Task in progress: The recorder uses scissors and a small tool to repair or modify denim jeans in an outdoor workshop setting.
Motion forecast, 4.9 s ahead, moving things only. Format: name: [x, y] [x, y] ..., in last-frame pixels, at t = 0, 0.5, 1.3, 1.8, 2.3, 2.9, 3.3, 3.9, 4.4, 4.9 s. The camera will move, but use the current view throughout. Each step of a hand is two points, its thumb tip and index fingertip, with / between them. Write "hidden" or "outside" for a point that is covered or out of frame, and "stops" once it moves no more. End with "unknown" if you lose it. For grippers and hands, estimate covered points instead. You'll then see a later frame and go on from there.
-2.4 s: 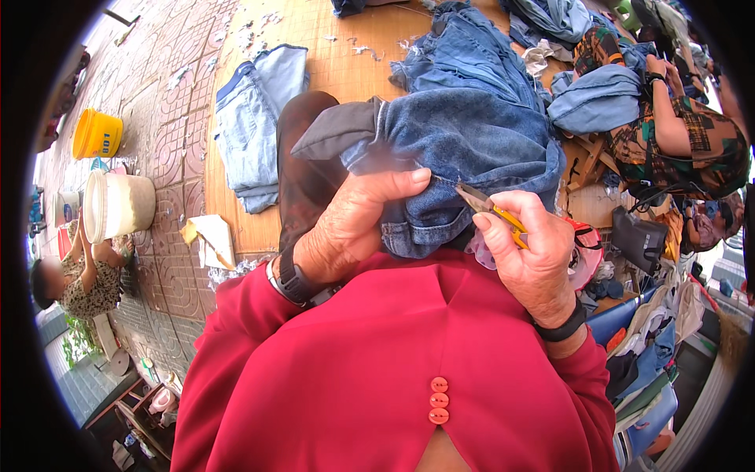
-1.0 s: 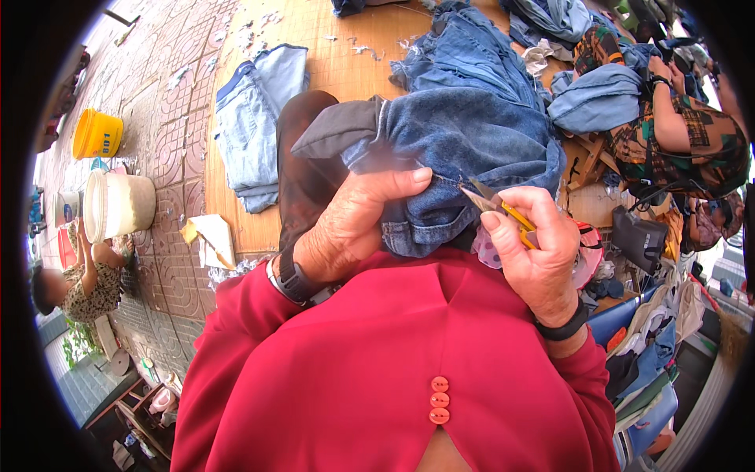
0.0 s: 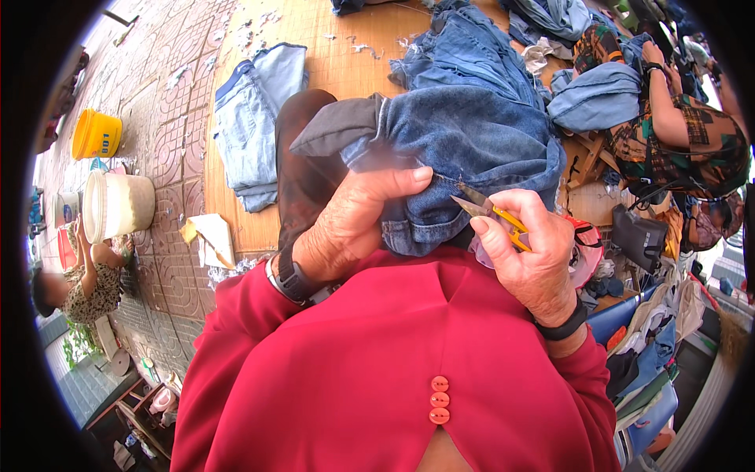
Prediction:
dark blue jeans with gray pocket lining: [454, 153] [455, 154] [456, 155] [450, 155] [441, 158] [444, 158] [440, 157] [427, 140] stops
yellow-handled thread snips: [493, 212] [493, 211] [505, 204] [510, 199] [536, 223] [528, 237] [566, 224] [465, 179] stops
left hand: [422, 171]/[436, 162] [423, 171]/[437, 162] [424, 173]/[437, 161] [390, 158]/[418, 144] [354, 148]/[385, 131] [350, 159]/[376, 130] [353, 161]/[389, 130] [362, 166]/[391, 140] [364, 165]/[393, 139] [359, 170]/[390, 143]
right hand: [477, 219]/[497, 205] [478, 216]/[497, 204] [493, 210]/[507, 202] [493, 202]/[500, 187] [519, 226]/[528, 207] [517, 241]/[523, 220] [523, 220]/[543, 196] [442, 197]/[467, 162] [442, 196]/[465, 166] [441, 196]/[461, 174]

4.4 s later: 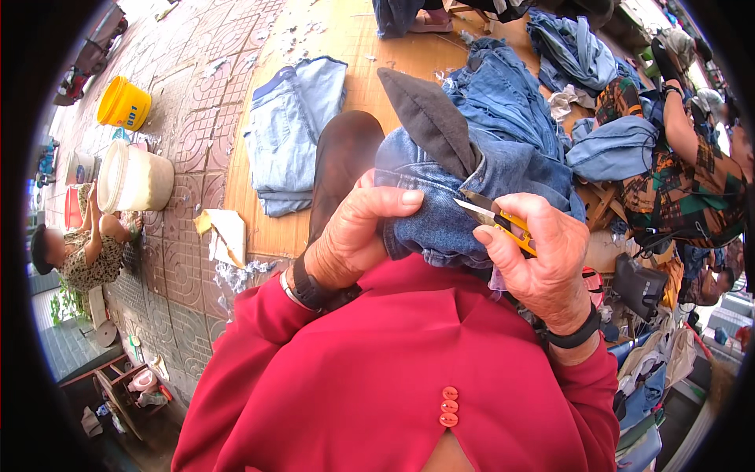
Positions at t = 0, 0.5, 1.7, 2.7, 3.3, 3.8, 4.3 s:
dark blue jeans with gray pocket lining: [475, 181] [475, 182] [476, 200] [465, 220] [467, 206] [463, 192] [469, 193]
yellow-handled thread snips: [499, 219] [498, 219] [516, 168] [534, 189] [557, 221] [522, 253] [529, 260]
left hand: [418, 194]/[443, 174] [414, 197]/[440, 178] [414, 233]/[439, 179] [434, 191]/[454, 171] [423, 167]/[447, 167] [414, 165]/[437, 158] [407, 153]/[440, 151]
right hand: [479, 231]/[504, 208] [478, 231]/[499, 214] [500, 186]/[500, 193] [493, 188]/[517, 149] [516, 221]/[531, 183] [509, 252]/[512, 241] [504, 255]/[515, 246]

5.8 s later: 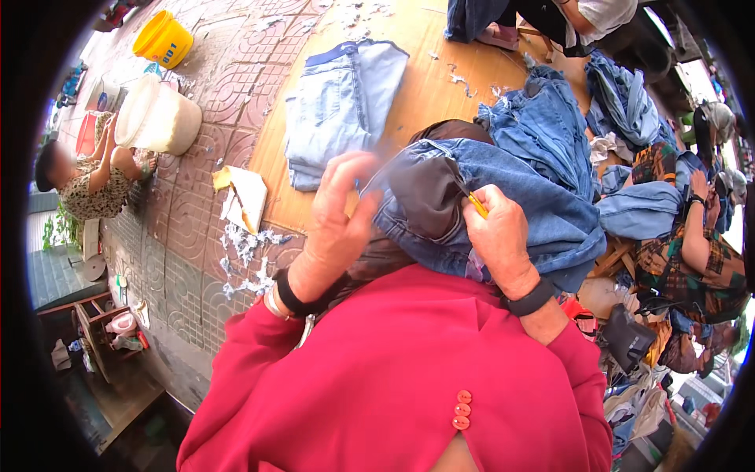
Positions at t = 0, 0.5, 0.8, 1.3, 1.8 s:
yellow-handled thread snips: [474, 202] [502, 188] [501, 204] [481, 205] [446, 230]
left hand: [375, 195]/[374, 158] [418, 188]/[418, 173] [395, 176]/[403, 168] [390, 170]/[399, 166] [390, 169]/[400, 164]
right hand: [462, 199]/[474, 203] [485, 185]/[485, 196] [484, 196]/[478, 189] [474, 210]/[472, 199] [463, 226]/[447, 213]

